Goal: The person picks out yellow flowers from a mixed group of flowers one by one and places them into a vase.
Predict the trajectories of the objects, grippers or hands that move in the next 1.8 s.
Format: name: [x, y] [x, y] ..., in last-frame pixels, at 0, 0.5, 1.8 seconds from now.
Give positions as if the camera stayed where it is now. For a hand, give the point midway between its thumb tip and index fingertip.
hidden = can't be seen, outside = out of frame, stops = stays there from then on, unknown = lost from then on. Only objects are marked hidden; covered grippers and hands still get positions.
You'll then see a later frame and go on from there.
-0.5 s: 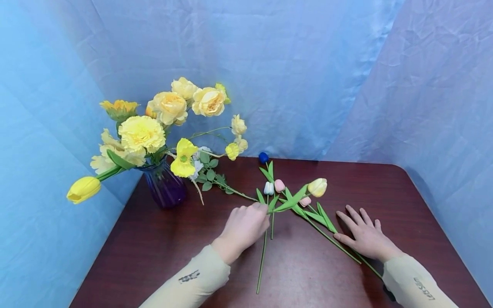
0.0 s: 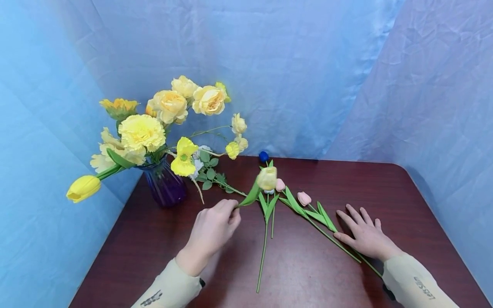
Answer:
pale yellow tulip: [251, 195] [200, 204] [37, 160]
left hand: [236, 212] [201, 213] [94, 154]

